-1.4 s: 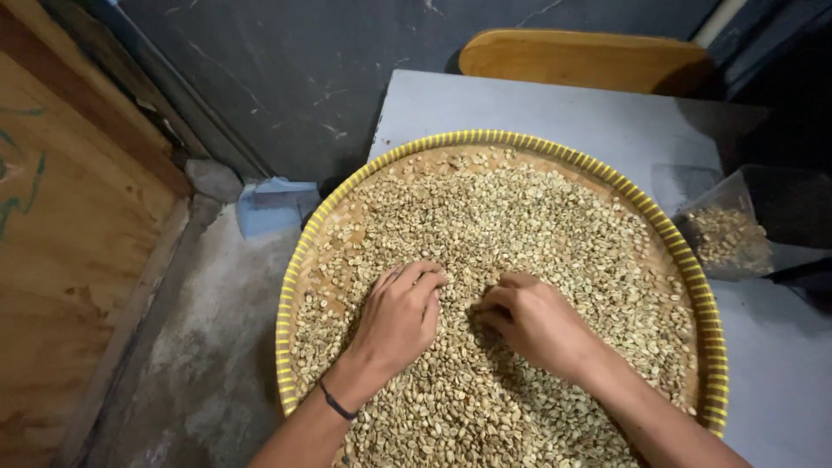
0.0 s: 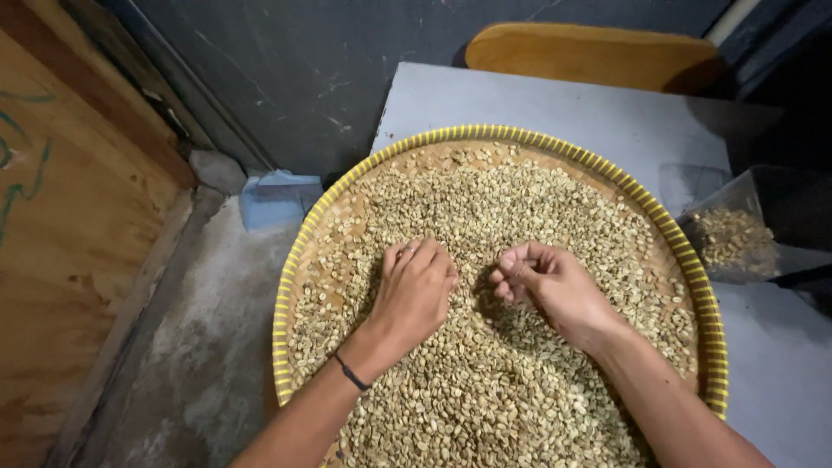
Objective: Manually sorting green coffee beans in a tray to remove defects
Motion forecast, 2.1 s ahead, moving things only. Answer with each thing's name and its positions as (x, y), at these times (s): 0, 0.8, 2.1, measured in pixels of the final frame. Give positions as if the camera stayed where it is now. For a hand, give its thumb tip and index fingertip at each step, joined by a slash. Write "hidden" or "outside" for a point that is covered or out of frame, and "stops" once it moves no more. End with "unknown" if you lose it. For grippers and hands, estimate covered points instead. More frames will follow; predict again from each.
left hand: (448, 281)/(449, 285) (434, 244)/(444, 241) (456, 274)/(456, 280)
right hand: (504, 263)/(501, 269) (459, 277)/(453, 273) (513, 233)/(506, 243)

